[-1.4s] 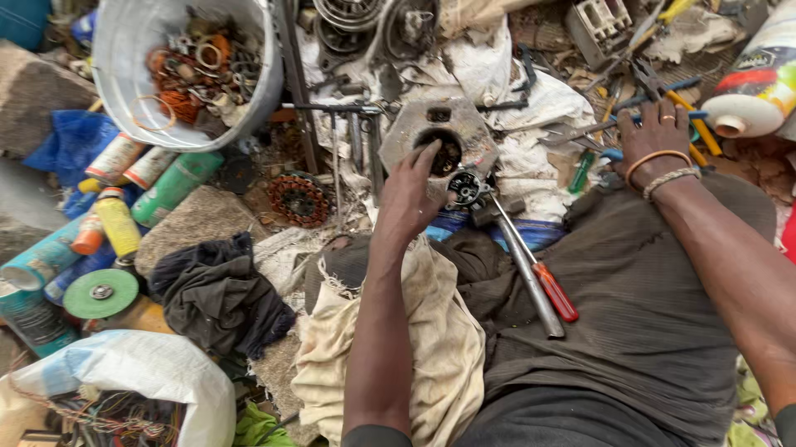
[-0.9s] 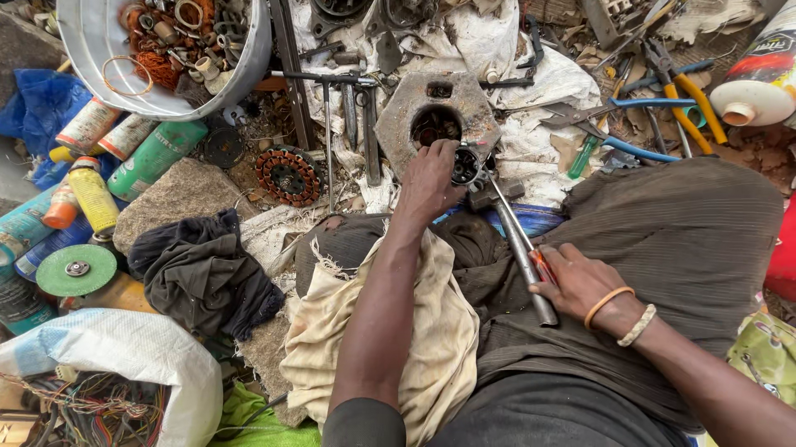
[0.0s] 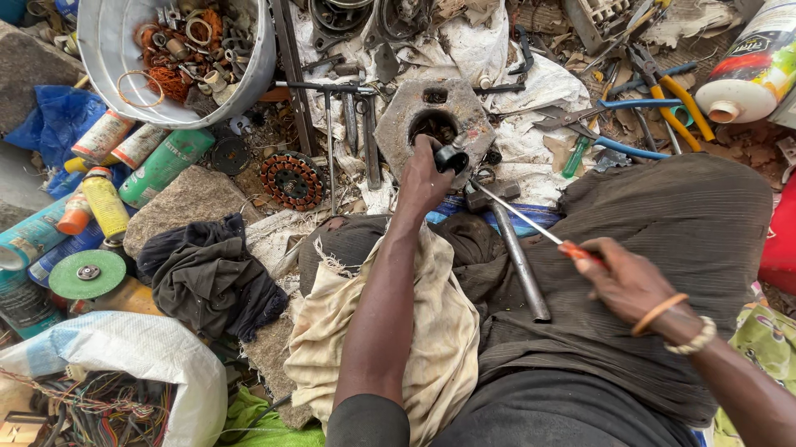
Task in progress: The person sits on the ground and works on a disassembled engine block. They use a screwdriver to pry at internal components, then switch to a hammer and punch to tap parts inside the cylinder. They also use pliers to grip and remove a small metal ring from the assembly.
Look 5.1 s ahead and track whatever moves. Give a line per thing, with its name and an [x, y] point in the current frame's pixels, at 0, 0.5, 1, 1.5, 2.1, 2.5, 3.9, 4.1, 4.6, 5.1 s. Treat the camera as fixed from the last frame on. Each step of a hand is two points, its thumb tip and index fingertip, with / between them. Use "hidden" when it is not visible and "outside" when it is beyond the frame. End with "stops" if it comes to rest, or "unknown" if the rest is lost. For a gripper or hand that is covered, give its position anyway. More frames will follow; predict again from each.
red-handled screwdriver: [552, 238] [554, 208] [532, 222] [527, 219] [552, 196] [552, 168] [527, 156] [532, 150] [504, 155] [491, 138]
small round black motor part: [450, 159] [412, 149] [411, 143] [419, 149] [446, 153] [453, 147] [442, 165] [455, 168] [454, 165] [449, 158]
left hand: [450, 171]/[435, 147] [385, 129]/[408, 127] [383, 126]/[401, 117] [393, 123]/[425, 131] [441, 128]/[448, 143] [446, 126]/[451, 138] [433, 130]/[435, 151] [438, 142]/[435, 152] [441, 138]/[429, 144] [435, 131]/[424, 141]
right hand: [578, 263]/[583, 259] [573, 239]/[578, 212] [559, 260]/[562, 231] [554, 258]/[552, 226] [585, 225]/[584, 198] [569, 185]/[571, 184] [565, 189]/[555, 157] [585, 164]/[579, 125] [562, 155]/[536, 136] [478, 152]/[485, 132]

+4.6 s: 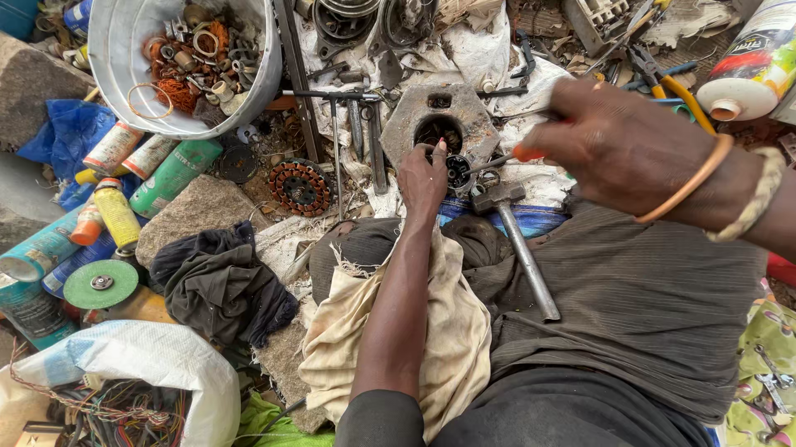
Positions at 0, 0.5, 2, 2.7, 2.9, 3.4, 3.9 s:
red-handled screwdriver: [505, 159] [493, 143] [513, 136] [553, 134] [564, 141] [561, 150] [593, 99]
small round black motor part: [455, 171] [451, 165] [458, 169] [458, 169] [454, 163] [455, 159] [448, 134]
left hand: [442, 145]/[431, 152] [436, 139]/[426, 148] [442, 141]/[435, 151] [445, 141]/[431, 146] [469, 171]/[450, 133] [457, 167]/[457, 151] [452, 144]/[445, 136]
right hand: [560, 159]/[535, 142] [480, 158]/[486, 138] [487, 158]/[488, 129] [531, 140]/[529, 122] [549, 143]/[557, 118] [557, 153]/[560, 132] [583, 106]/[588, 91]

